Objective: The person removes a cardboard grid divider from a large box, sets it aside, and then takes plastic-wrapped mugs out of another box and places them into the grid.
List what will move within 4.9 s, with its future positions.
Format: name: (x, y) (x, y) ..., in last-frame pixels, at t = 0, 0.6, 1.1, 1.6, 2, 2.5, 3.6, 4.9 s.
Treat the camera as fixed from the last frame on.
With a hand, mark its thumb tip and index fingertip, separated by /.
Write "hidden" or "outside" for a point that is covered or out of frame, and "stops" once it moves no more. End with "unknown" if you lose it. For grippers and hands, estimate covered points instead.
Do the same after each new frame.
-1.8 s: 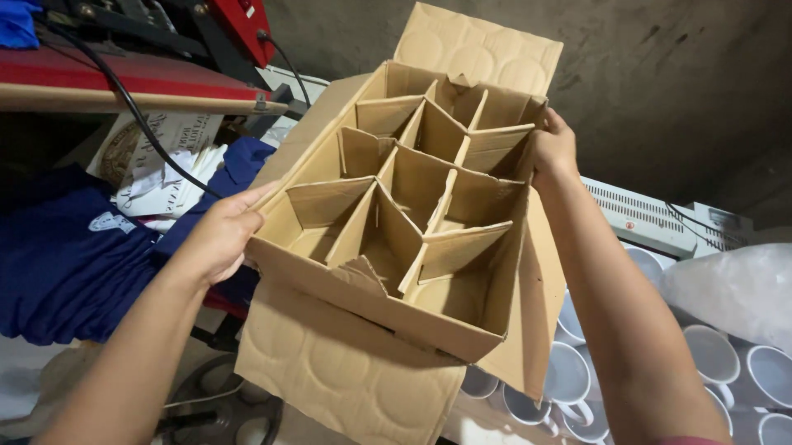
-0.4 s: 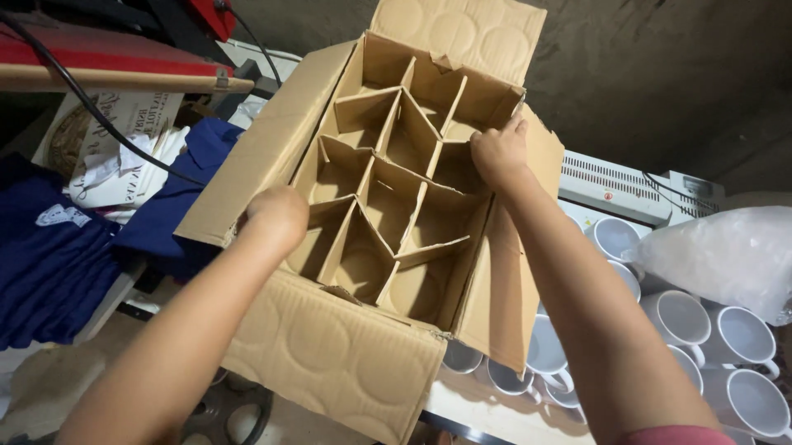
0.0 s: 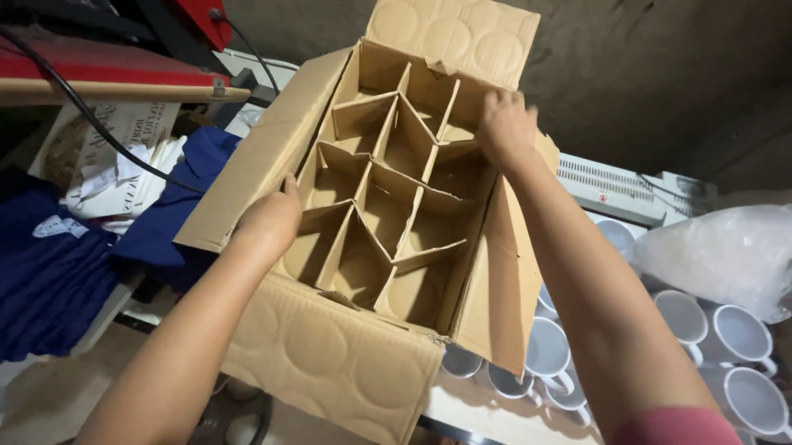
cardboard tray with grid divider: (390, 195) (406, 215) (399, 215) (398, 225) (390, 238) (381, 244) (380, 236) (428, 248)
stuffed whitish plastic bag: (720, 260) (720, 260) (720, 260) (720, 260) (720, 260) (720, 260) (720, 260) (699, 251)
left hand: (284, 208)/(285, 181) (352, 161)/(344, 154) (416, 285)/(416, 208) (420, 175)/(398, 137) (419, 168)/(405, 140) (409, 182)/(396, 157) (385, 305)/(401, 249) (673, 263)/(660, 236)
right hand: (485, 131)/(487, 117) (469, 140)/(469, 115) (442, 182)/(450, 142) (460, 169)/(467, 132) (458, 184)/(461, 162) (460, 188)/(465, 186) (450, 177)/(457, 177) (679, 271)/(686, 252)

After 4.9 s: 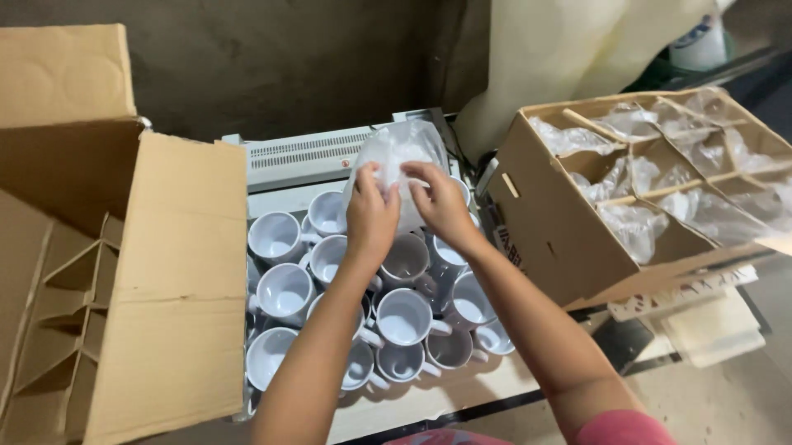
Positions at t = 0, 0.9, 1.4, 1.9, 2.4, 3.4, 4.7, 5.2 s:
stuffed whitish plastic bag: (398, 167) (348, 182) (327, 255) (340, 263) (326, 250) (292, 237) (314, 237) (314, 237)
clear plastic bag: (567, 138) (567, 138) (567, 138) (567, 138) (567, 138) (551, 145) (439, 164) (413, 176)
left hand: (399, 185)/(377, 166) (296, 136)/(301, 132) (319, 228)/(313, 200) (330, 210)/(339, 186) (325, 206)/(324, 184) (335, 214)/(323, 206) (417, 192)/(425, 181) (371, 182)/(364, 142)
right hand: (411, 187)/(406, 168) (377, 195)/(377, 183) (317, 212)/(326, 207) (344, 221)/(339, 211) (440, 212)/(437, 182) (568, 153)/(562, 148) (468, 144)/(467, 144) (459, 193)/(438, 186)

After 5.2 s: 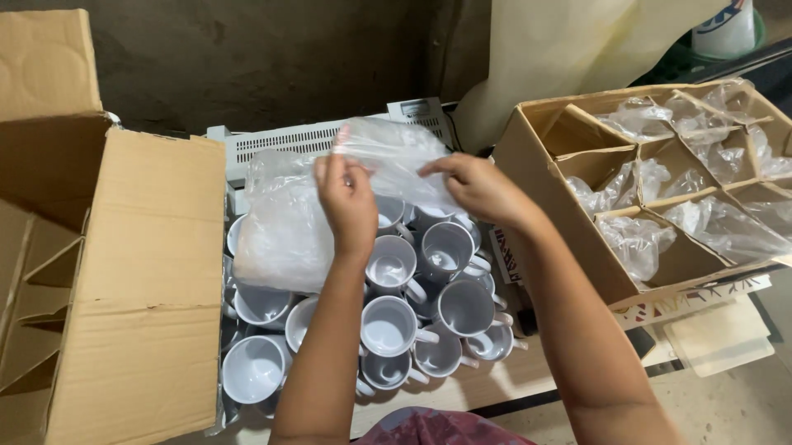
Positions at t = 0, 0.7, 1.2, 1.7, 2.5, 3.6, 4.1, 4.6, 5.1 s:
clear plastic bag: (396, 161) (419, 155) (433, 163) (447, 193) (443, 163) (436, 182) (447, 194) (455, 200) (455, 199)
clear plastic bag: (603, 194) (603, 194) (603, 194) (588, 202) (422, 167) (440, 158) hidden hidden hidden
clear plastic bag: (635, 244) (635, 244) (635, 244) (635, 244) (635, 244) (635, 244) (635, 244) (636, 259) (656, 188)
left hand: (356, 167)/(345, 124) (390, 164)/(360, 126) (413, 192)/(417, 164) (413, 197)/(416, 170) (409, 175)/(404, 150) (414, 197)/(423, 157) (415, 191)/(422, 156) (423, 191)/(420, 155) (423, 188)/(421, 152)
right hand: (448, 179)/(427, 171) (440, 180)/(433, 157) (448, 189)/(453, 171) (618, 217)/(601, 189) (422, 184)/(438, 153) (439, 181)/(433, 178) (430, 212)/(439, 198) (628, 261)/(639, 242) (682, 210)/(673, 198)

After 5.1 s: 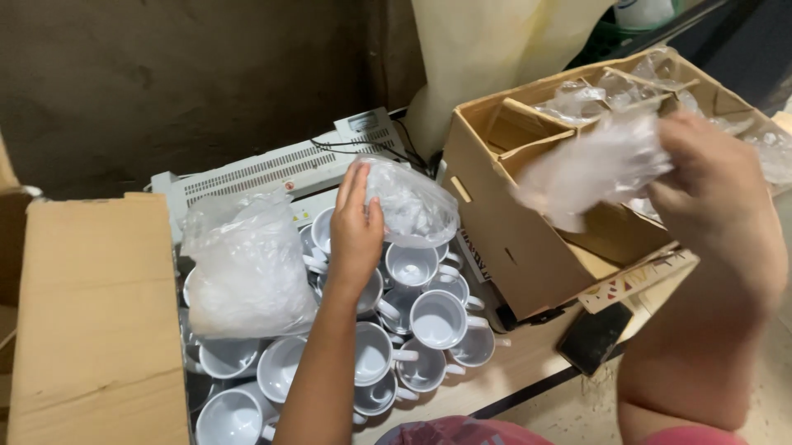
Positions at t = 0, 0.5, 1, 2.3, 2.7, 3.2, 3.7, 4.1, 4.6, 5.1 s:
clear plastic bag: (408, 204) (401, 195) (397, 193) (402, 192) (401, 192) (377, 187) (399, 191) (392, 194) (395, 190) (404, 194)
clear plastic bag: (592, 167) (370, 208) hidden hidden hidden hidden hidden hidden hidden hidden
clear plastic bag: (574, 101) (574, 101) (574, 101) (569, 103) (528, 78) (381, 209) hidden hidden hidden hidden
left hand: (375, 199)/(366, 162) (363, 204)/(360, 171) (365, 222)/(370, 166) (375, 207)/(374, 163) (373, 207)/(370, 161) (388, 212)/(362, 164) (376, 230)/(386, 175) (374, 236)/(384, 183) (364, 232)/(369, 178) (377, 224)/(379, 169)
right hand: (622, 181)/(613, 171) (384, 229)/(369, 203) (376, 204)/(369, 178) (570, 94)/(565, 89) outside/(550, 5) (381, 214)/(374, 168) (387, 190)/(386, 185) (380, 208)/(386, 196) (384, 219)/(366, 203) (588, 159)/(590, 138)

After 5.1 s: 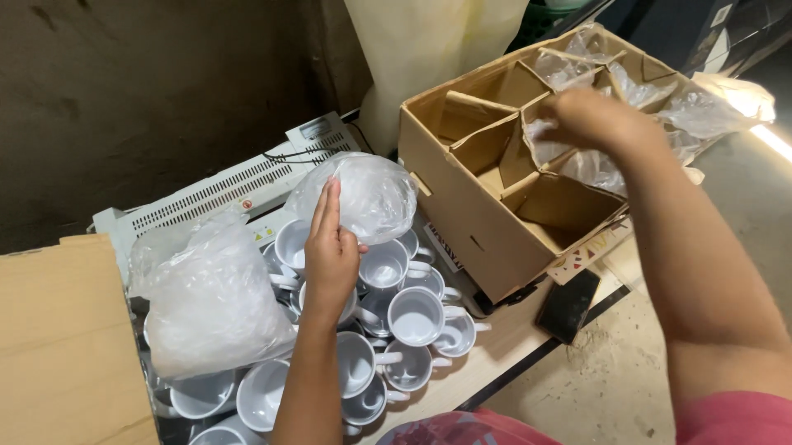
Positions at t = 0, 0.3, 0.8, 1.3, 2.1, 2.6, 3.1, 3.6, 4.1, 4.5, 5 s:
clear plastic bag: (363, 198) (366, 196) (363, 195) (344, 196) (351, 181) (351, 177) (371, 188) (360, 191) (341, 185) (342, 189) (339, 191)
clear plastic bag: (544, 138) (539, 144) (567, 91) (376, 170) hidden hidden hidden hidden hidden hidden hidden
clear plastic bag: (596, 169) (596, 169) (596, 169) (596, 169) (596, 169) (596, 169) (617, 165) (616, 112) (373, 199) (329, 204) (329, 207)
left hand: (340, 232)/(334, 176) (340, 230)/(334, 177) (338, 229)/(330, 176) (333, 231)/(325, 178) (346, 249)/(351, 197) (328, 235)/(320, 181) (344, 239)/(338, 185) (329, 243)/(320, 187) (330, 243)/(314, 188) (324, 248)/(310, 190) (324, 251)/(313, 191)
right hand: (538, 138)/(538, 118) (545, 159)/(525, 140) (571, 83)/(571, 70) (436, 152)/(429, 124) (337, 205)/(321, 190) (352, 222)/(325, 191) (610, 147)/(614, 142) (623, 115)/(627, 106) (379, 217)/(395, 204) (338, 218)/(347, 203) (333, 219)/(332, 204)

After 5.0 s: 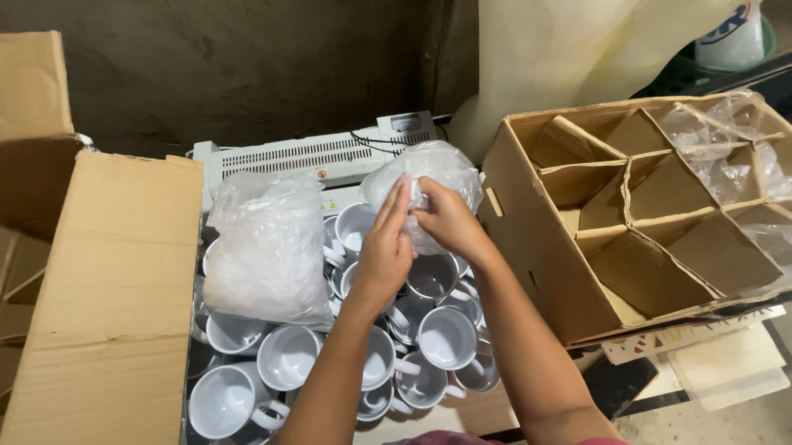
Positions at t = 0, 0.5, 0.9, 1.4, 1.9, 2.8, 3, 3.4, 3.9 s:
clear plastic bag: (697, 130) (697, 130) (697, 130) (697, 130) (697, 130) (701, 121) (714, 101) (572, 96) (418, 220)
left hand: (397, 238)/(406, 179) (400, 242)/(414, 189) (392, 242)/(402, 186) (397, 250)/(408, 197) (402, 229)/(411, 202) (415, 223)/(427, 200) (411, 220)/(423, 194) (404, 219)/(406, 176) (413, 225)/(403, 172)
right hand: (411, 210)/(415, 195) (400, 188)/(403, 184) (396, 205)/(392, 190) (396, 209)/(388, 186) (600, 229)/(576, 195) (713, 137)/(713, 131) (753, 95)/(747, 94) (649, 81)/(655, 69) (423, 224)/(413, 196)

